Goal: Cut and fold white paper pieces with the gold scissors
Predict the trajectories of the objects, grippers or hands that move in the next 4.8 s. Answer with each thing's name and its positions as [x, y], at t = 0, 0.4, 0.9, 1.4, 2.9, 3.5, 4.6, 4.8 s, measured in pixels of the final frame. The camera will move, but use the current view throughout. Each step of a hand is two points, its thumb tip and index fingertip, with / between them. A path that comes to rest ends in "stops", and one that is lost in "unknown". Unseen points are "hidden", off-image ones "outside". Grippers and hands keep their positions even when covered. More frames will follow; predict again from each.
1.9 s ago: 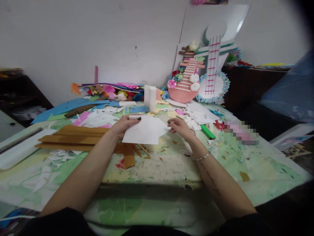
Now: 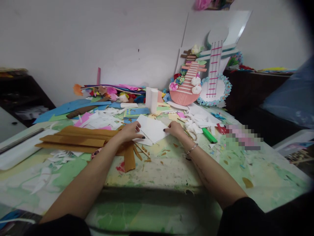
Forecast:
white paper piece: [156, 130] [163, 125] [166, 123] [165, 123] [168, 125] stops
white paper piece: [144, 133] [145, 130] [146, 127] [146, 127] hidden hidden hidden hidden
left hand: [143, 136]/[142, 129] [141, 141]/[139, 140] [135, 124]/[135, 123] [139, 128]/[135, 124] [157, 125]/[156, 126] stops
right hand: [165, 130]/[168, 129] [174, 121]/[173, 120] [173, 122]/[171, 117] [173, 127]/[168, 125] [178, 124]/[176, 120] [179, 123]/[176, 120] [180, 130]/[178, 128] [182, 134]/[175, 129]

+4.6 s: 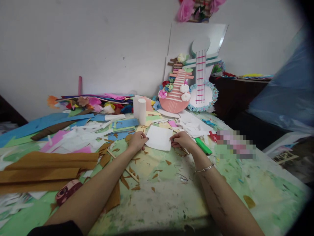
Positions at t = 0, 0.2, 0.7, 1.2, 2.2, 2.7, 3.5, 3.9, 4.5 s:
white paper piece: [159, 138] [159, 137] [159, 136] [158, 133] [157, 132] stops
left hand: [148, 140]/[146, 139] [148, 140]/[147, 139] [145, 144]/[147, 140] [145, 134]/[145, 134] [144, 133]/[140, 133] [144, 130]/[142, 128] [143, 131]/[144, 129] [145, 128]/[140, 126] [150, 131]/[141, 119]
right hand: [172, 142]/[170, 140] [175, 148]/[167, 143] [170, 147]/[168, 145] [169, 134]/[173, 133] [170, 133]/[176, 133] [170, 131]/[173, 128] [168, 133]/[168, 131] [163, 137]/[163, 129] [159, 138]/[168, 123]

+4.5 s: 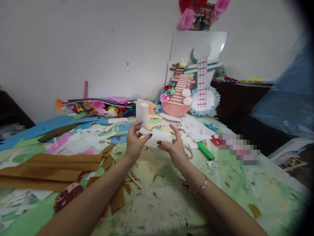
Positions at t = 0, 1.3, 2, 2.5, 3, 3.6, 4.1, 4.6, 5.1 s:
white paper piece: [157, 136] [156, 135] [156, 135] [158, 133] [161, 134] [163, 145] [161, 147] [158, 150] [158, 153]
left hand: [152, 135]/[143, 123] [148, 131]/[144, 130] [146, 130]/[141, 124] [145, 130]/[144, 127] [147, 132]/[147, 130] [150, 132]/[148, 133] [153, 139]/[155, 134] [157, 143]/[155, 142] [158, 144]/[158, 143]
right hand: [161, 142]/[169, 127] [166, 137]/[173, 139] [168, 138]/[171, 135] [172, 142]/[170, 132] [175, 131]/[176, 130] [177, 130]/[178, 130] [171, 136]/[171, 135] [169, 135]/[168, 135] [166, 139]/[169, 141]

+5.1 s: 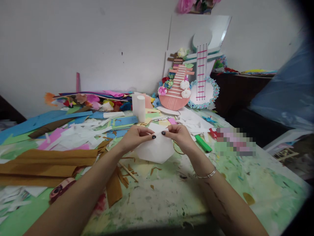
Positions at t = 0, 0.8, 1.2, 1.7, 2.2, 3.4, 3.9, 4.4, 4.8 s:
white paper piece: [155, 146] [156, 150] [157, 149] [160, 143] [159, 129] [156, 128] stops
left hand: [155, 137]/[155, 136] [158, 140]/[157, 144] [156, 140]/[156, 144] [148, 134]/[150, 136] [150, 126]/[149, 123] [145, 125]/[143, 125] [146, 126]/[144, 123] [146, 125]/[145, 122] [145, 124]/[147, 122]
right hand: [163, 133]/[166, 134] [160, 137]/[160, 134] [166, 135]/[165, 129] [172, 128]/[171, 123] [175, 122]/[177, 118] [168, 128]/[170, 128] stops

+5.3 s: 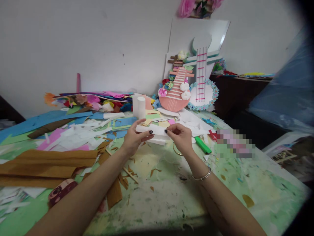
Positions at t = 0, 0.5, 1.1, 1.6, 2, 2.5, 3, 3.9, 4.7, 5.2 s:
white paper piece: [154, 130] [155, 131] [157, 131] [155, 130] [162, 129] [162, 131] [163, 129] [167, 127] [170, 143] [165, 157]
left hand: [152, 131]/[146, 120] [150, 130]/[147, 124] [150, 130]/[148, 126] [146, 126]/[146, 123] [155, 131]/[154, 126] [157, 136]/[159, 132] [156, 137]/[159, 134] [160, 138]/[161, 132] [150, 134]/[152, 127] [161, 141]/[162, 139]
right hand: [167, 131]/[168, 131] [167, 131]/[168, 131] [170, 128]/[173, 128] [177, 123]/[177, 124] [161, 132]/[157, 134] [162, 133]/[162, 132] [171, 127]/[171, 127] [181, 123]/[181, 122] [171, 125]/[173, 132] [159, 139]/[161, 134]

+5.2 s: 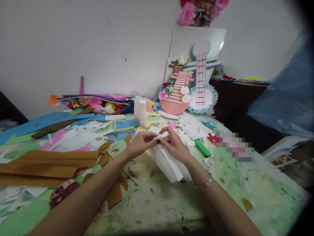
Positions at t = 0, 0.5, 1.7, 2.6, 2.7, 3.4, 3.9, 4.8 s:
white paper piece: [165, 159] [161, 149] [145, 147] [135, 149] [135, 147] [133, 136] [138, 140] [147, 146]
gold scissors: [179, 151] [179, 151] [179, 151] [178, 143] [180, 138] [158, 145] [161, 143] [157, 151]
left hand: [161, 143]/[162, 141] [152, 129]/[151, 132] [139, 124]/[138, 127] [134, 128]/[132, 130] [133, 127]/[131, 129] [125, 116]/[127, 119] [130, 118]/[131, 120] [146, 146]/[149, 143]
right hand: [159, 141]/[161, 136] [160, 141]/[160, 131] [162, 136]/[164, 144] [180, 148]/[179, 140] [177, 142]/[177, 138] [170, 138]/[155, 156] [174, 137]/[155, 152] [161, 155]/[152, 159]

